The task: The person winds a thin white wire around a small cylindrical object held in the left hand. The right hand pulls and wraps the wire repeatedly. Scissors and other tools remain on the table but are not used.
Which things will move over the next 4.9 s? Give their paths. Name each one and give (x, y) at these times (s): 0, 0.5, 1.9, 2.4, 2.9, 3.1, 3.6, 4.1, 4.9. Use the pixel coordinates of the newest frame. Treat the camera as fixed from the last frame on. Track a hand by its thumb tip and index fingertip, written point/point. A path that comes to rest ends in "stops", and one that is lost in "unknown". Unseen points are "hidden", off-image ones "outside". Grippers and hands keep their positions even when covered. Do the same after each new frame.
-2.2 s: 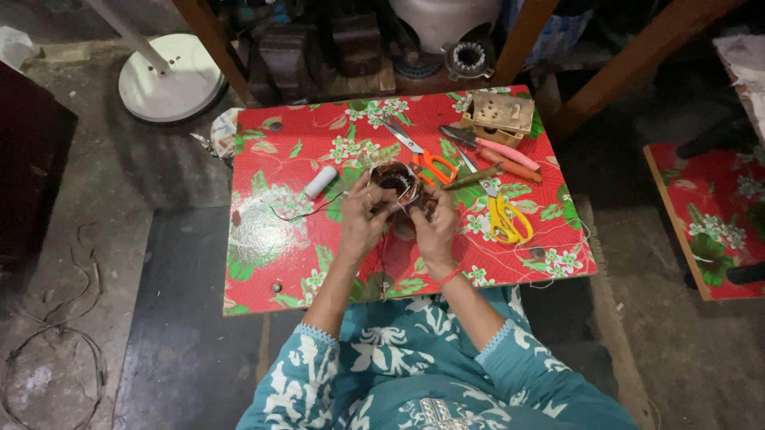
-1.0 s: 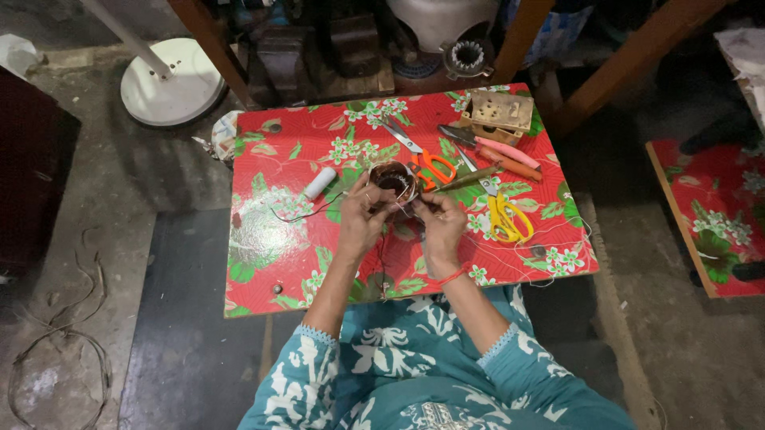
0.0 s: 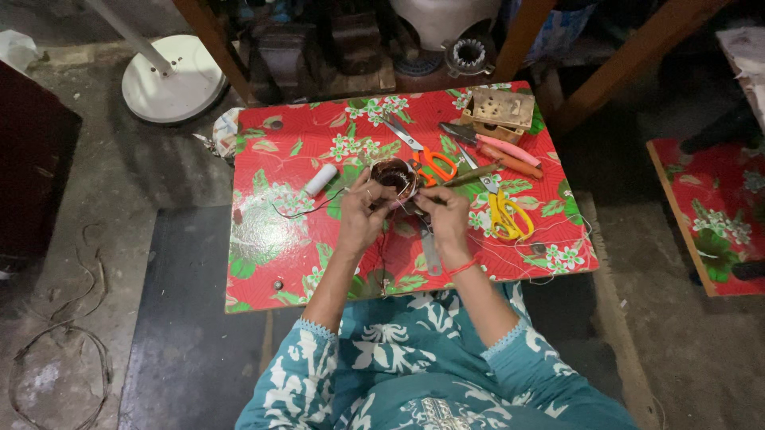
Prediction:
right hand: (419, 198)/(420, 190) (424, 196)/(422, 191) (422, 207)/(428, 187) (419, 204)/(426, 188) (416, 208)/(418, 190) (415, 206)/(420, 191) (412, 199)/(414, 184) (415, 204)/(406, 177) (414, 197)/(399, 177)

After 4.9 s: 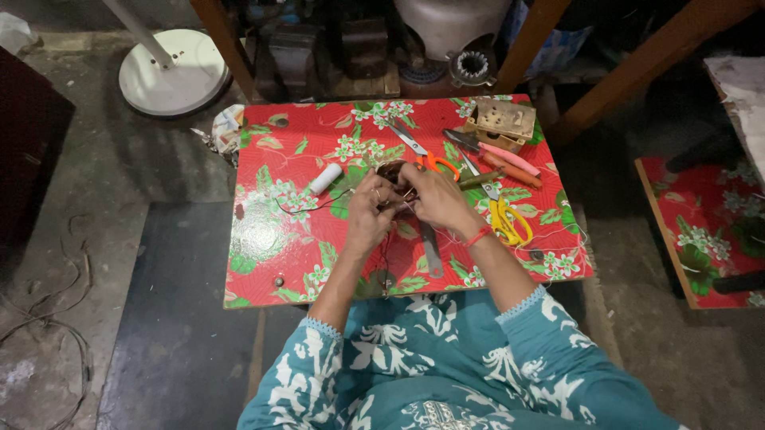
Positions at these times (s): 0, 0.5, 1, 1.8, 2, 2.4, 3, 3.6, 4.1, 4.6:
thin white wire: (409, 196) (409, 200) (413, 202) (456, 199) (458, 196) (418, 192) (420, 194) (499, 188) (420, 191) (488, 175)
right hand: (419, 199)/(405, 179) (418, 203)/(405, 194) (417, 213)/(403, 186) (684, 156)/(676, 148) (644, 158)/(654, 153) (421, 195)/(430, 185) (428, 194)/(433, 189) (598, 172)/(609, 167) (429, 190)/(433, 179) (569, 171)/(570, 172)

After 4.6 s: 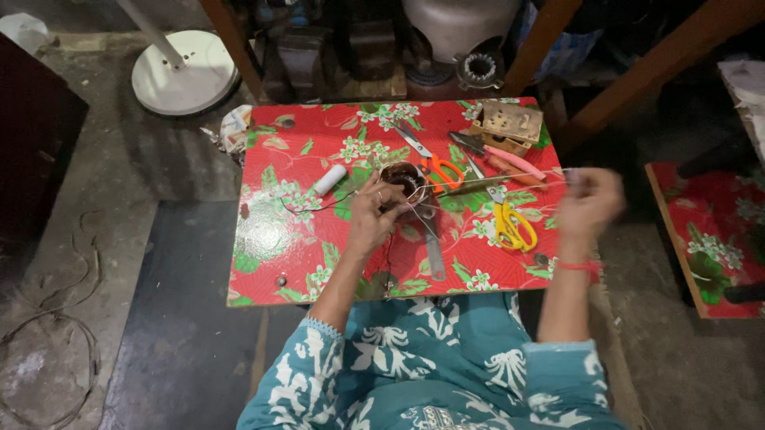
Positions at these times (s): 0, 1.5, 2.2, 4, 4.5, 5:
thin white wire: (493, 179) (486, 180) (459, 191) (418, 206) (554, 231) (501, 226)
right hand: (575, 176)/(576, 177) (549, 172)/(557, 170) (516, 208)/(520, 194) (438, 214)/(427, 213) outside/(754, 188) unknown

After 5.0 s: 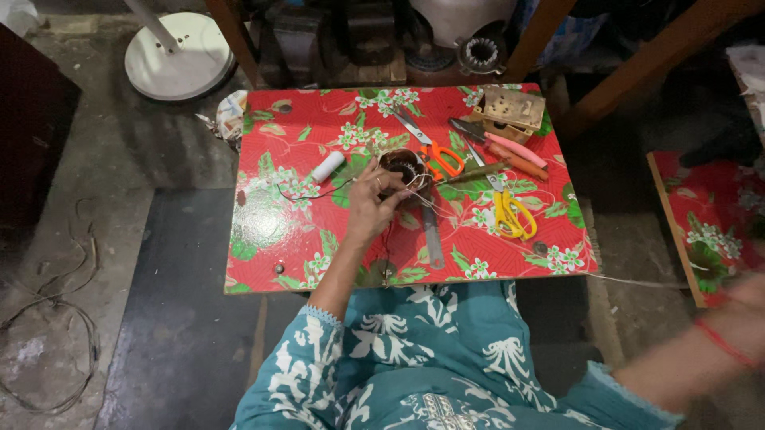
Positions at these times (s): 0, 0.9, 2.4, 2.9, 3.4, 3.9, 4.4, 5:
thin white wire: (500, 214) (438, 209) (441, 208) (442, 202) (461, 220) (437, 212) (471, 223) (421, 193)

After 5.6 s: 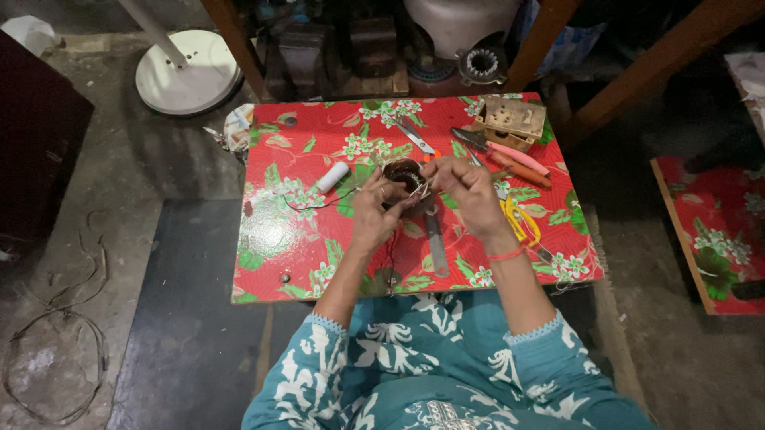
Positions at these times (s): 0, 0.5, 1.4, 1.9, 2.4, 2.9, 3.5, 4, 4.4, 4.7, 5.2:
thin white wire: (423, 189) (420, 190) (416, 192) (414, 199) (413, 215) (418, 198) (413, 215) (415, 203) (418, 201) (423, 204) (415, 222)
right hand: (438, 175)/(436, 184) (417, 167)/(418, 177) (422, 196)/(426, 195) (419, 204)/(422, 203) (415, 231)/(424, 234) (420, 195)/(431, 191) (412, 234)/(420, 238) (419, 198)/(430, 194) (428, 199)/(433, 202) (430, 210)/(431, 214) (419, 256)/(422, 253)

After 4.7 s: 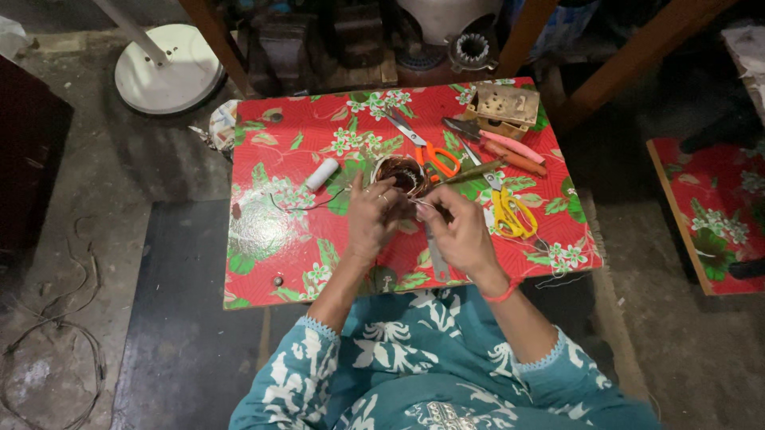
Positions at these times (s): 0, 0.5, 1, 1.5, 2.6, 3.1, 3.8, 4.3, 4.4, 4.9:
thin white wire: (416, 202) (408, 220) (417, 199) (415, 193) (416, 193) (413, 195) (413, 192) (414, 196) (436, 208) (436, 208)
right hand: (423, 207)/(425, 211) (414, 255)/(417, 251) (429, 202)/(434, 171) (427, 199)/(417, 177) (434, 194)/(420, 178) (425, 206)/(418, 189) (431, 206)/(413, 194) (436, 206)/(421, 189) (452, 200)/(447, 179) (498, 222)/(502, 215)

